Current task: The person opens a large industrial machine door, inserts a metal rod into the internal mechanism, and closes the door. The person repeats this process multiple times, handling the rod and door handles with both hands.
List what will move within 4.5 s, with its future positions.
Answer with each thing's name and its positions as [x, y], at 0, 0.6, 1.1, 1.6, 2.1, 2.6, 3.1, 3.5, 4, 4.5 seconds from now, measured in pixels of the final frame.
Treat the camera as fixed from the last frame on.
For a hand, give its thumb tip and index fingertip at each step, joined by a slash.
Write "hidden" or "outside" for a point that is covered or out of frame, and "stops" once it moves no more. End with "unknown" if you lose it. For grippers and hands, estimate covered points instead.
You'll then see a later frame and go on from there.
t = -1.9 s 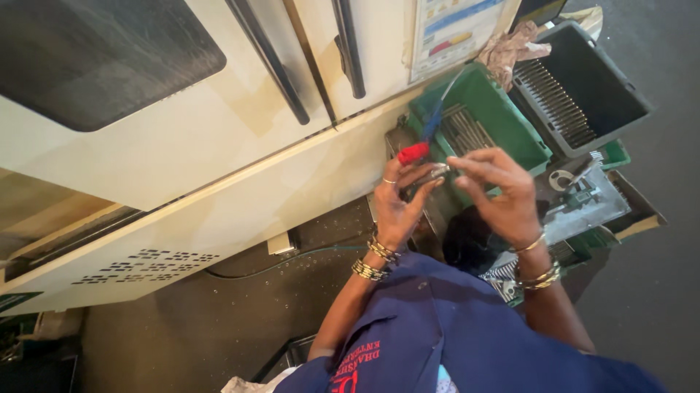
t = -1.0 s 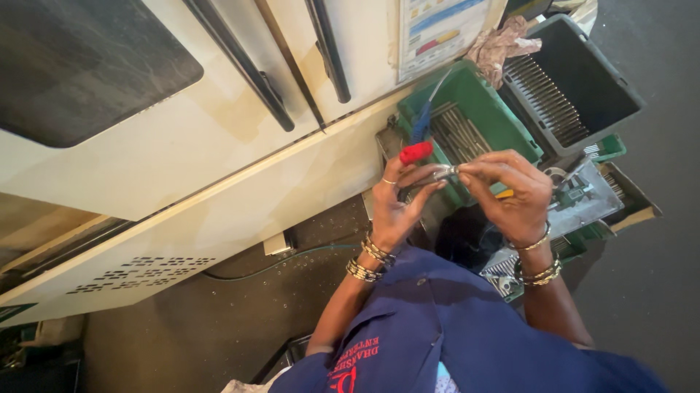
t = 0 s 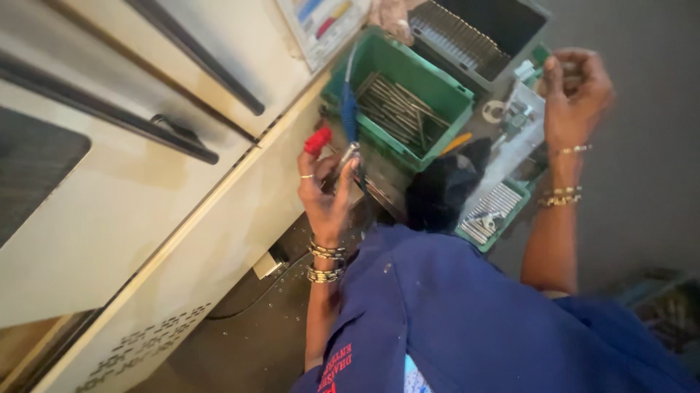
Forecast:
shiny hollow metal rod: [345, 160] [381, 156] [377, 156] [376, 162] [370, 172] [370, 173] [361, 176] [361, 174] [356, 165] [355, 160]
yellow-handled deburring tool: [456, 143] [476, 127] [488, 117] [494, 92] [430, 110] [424, 113] [429, 123] [428, 129] [423, 124] hidden
left hand: [354, 161]/[322, 136] [391, 156]/[381, 140] [382, 161]/[377, 145] [375, 171]/[392, 150] [364, 176]/[391, 171] [370, 181]/[387, 169] [374, 186]/[362, 164] [373, 185]/[357, 162] [363, 179]/[357, 153] [353, 169]/[342, 150]
right hand: [550, 63]/[557, 61] [459, 133]/[477, 139] [513, 114]/[496, 111] [503, 81]/[484, 79] [424, 122]/[385, 141] [414, 139]/[371, 156] [423, 142]/[378, 159] [414, 155]/[378, 161] [410, 149]/[371, 148] [397, 162]/[372, 153]

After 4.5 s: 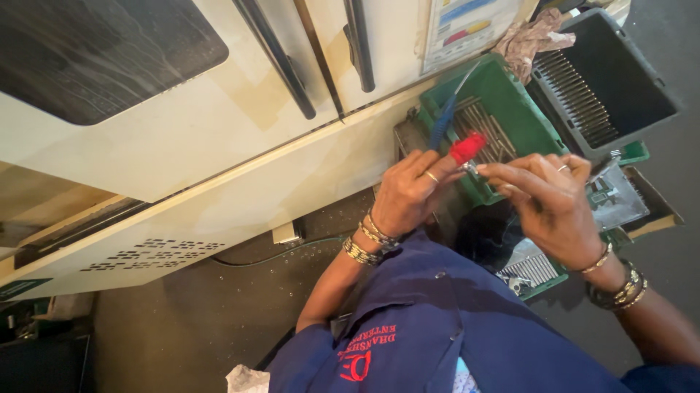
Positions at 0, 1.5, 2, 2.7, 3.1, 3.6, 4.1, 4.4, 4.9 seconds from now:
shiny hollow metal rod: [464, 169] [442, 179] [437, 186] [439, 186] [443, 180] [451, 190] [459, 196] [456, 189] [458, 187]
yellow-handled deburring tool: hidden [507, 226] [479, 235] [485, 227] [517, 222] [510, 210] [517, 241] [541, 213] [534, 170]
left hand: [455, 177]/[457, 155] [447, 191]/[448, 181] [449, 190]/[449, 168] [450, 191]/[448, 172] [451, 186]/[444, 168] [459, 204]/[461, 177] [466, 204]/[463, 184] [461, 201]/[459, 177] [463, 199]/[454, 179]
right hand: [501, 188]/[485, 169] [473, 201]/[477, 164] [463, 207]/[461, 175] [463, 206]/[463, 173] [482, 191]/[489, 172] [474, 191]/[474, 172] [485, 202]/[486, 187] [484, 230]/[503, 173] [511, 181]/[484, 165]

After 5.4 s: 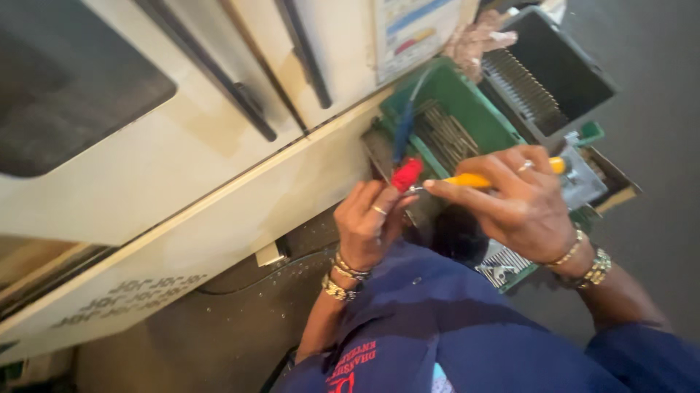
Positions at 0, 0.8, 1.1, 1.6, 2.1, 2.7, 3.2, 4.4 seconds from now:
shiny hollow metal rod: [409, 191] [427, 170] [460, 192] [445, 173] [446, 177] [455, 167] [471, 183] [487, 194]
yellow-handled deburring tool: [492, 177] [602, 183] [520, 199] [502, 196] stops
left hand: [412, 196]/[402, 183] [431, 176]/[428, 160] [460, 199]/[460, 183] [450, 184]/[454, 167] [400, 165]/[388, 126] [251, 124]/[196, 123] [199, 8]/[123, 10] [200, 21]/[143, 18]
right hand: [470, 196]/[431, 183] [614, 167]/[637, 151] [506, 195]/[517, 188] [515, 176]/[517, 178] [449, 185]/[433, 182] [443, 181]/[436, 164] [462, 178]/[454, 161] [465, 184]/[465, 165]

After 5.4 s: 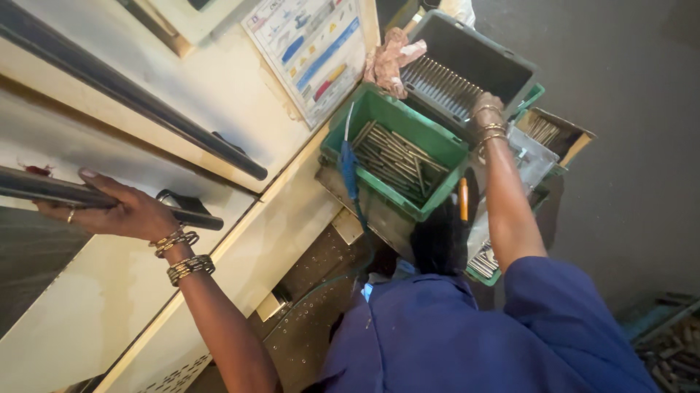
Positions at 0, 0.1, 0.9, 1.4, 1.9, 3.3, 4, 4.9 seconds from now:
cream sliding machine door with window and black handle: [71, 257] [71, 257] [71, 257] [71, 257] [71, 257] [71, 257] [71, 257] outside
hollow metal rod: hidden hidden hidden hidden [306, 137] [379, 164] [391, 175] [389, 173]
left hand: [84, 175]/[31, 190] [86, 173]/[34, 186] [76, 175]/[18, 198] [74, 173]/[18, 180] [110, 168]/[66, 168] [121, 175]/[101, 171] [107, 171]/[89, 171] [61, 218]/[55, 220]
right hand: [473, 113]/[479, 106] [470, 116]/[477, 107] [459, 95]/[468, 86] [401, 176]/[405, 172] [300, 145]/[300, 135] [367, 160]/[366, 157] [383, 179]/[388, 177] [386, 179]/[385, 174]

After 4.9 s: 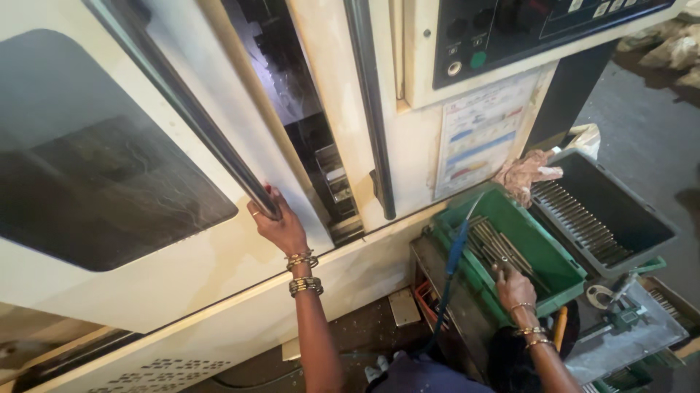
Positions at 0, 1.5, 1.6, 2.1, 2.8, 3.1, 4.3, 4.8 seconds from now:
cream sliding machine door with window and black handle: [153, 196] [145, 207] [143, 204] [137, 209] [107, 239] [88, 249] outside outside
left hand: [273, 190]/[267, 190] [248, 202]/[244, 205] [246, 203]/[243, 206] [229, 204]/[228, 212] [180, 229]/[176, 231] [171, 230]/[170, 236] [115, 236]/[116, 246] [102, 241]/[107, 250]
right hand: [498, 269]/[497, 264] [505, 274]/[501, 268] [506, 273]/[501, 268] [501, 271]/[501, 270] [504, 268]/[506, 264] [503, 274]/[501, 267] [236, 116]/[235, 118] [238, 111]/[238, 114]

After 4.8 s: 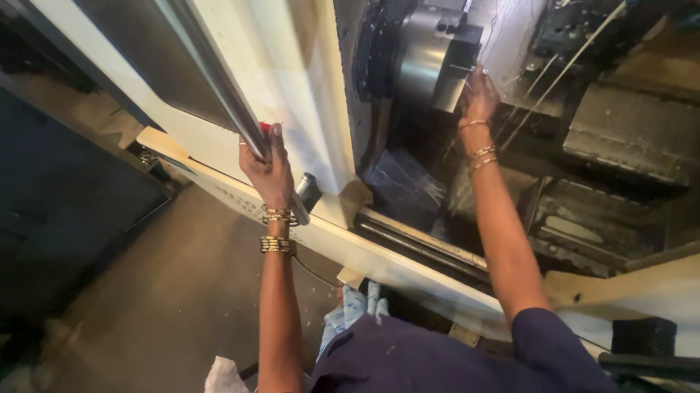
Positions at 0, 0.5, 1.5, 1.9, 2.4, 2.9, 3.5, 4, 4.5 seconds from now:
cream sliding machine door with window and black handle: [191, 87] [191, 87] [191, 87] [191, 87] [191, 87] [191, 87] [191, 87] [191, 87] [256, 114]
hollow metal rod: hidden hidden [492, 71] [492, 68] [488, 70] [492, 75] [487, 87] stops
left hand: [276, 125]/[273, 134] [283, 122]/[278, 127] [283, 134]/[274, 134] [281, 134]/[270, 133] [280, 134]/[271, 136] [284, 133]/[275, 134] [300, 118]/[300, 127] [296, 105]/[302, 126] [325, 109]/[329, 129]
right hand: [479, 67]/[475, 70] [480, 69]/[478, 67] [503, 68]/[503, 71] [502, 67]/[502, 68] [500, 69]/[497, 70] [503, 73]/[499, 75] [485, 221]/[501, 225] outside outside

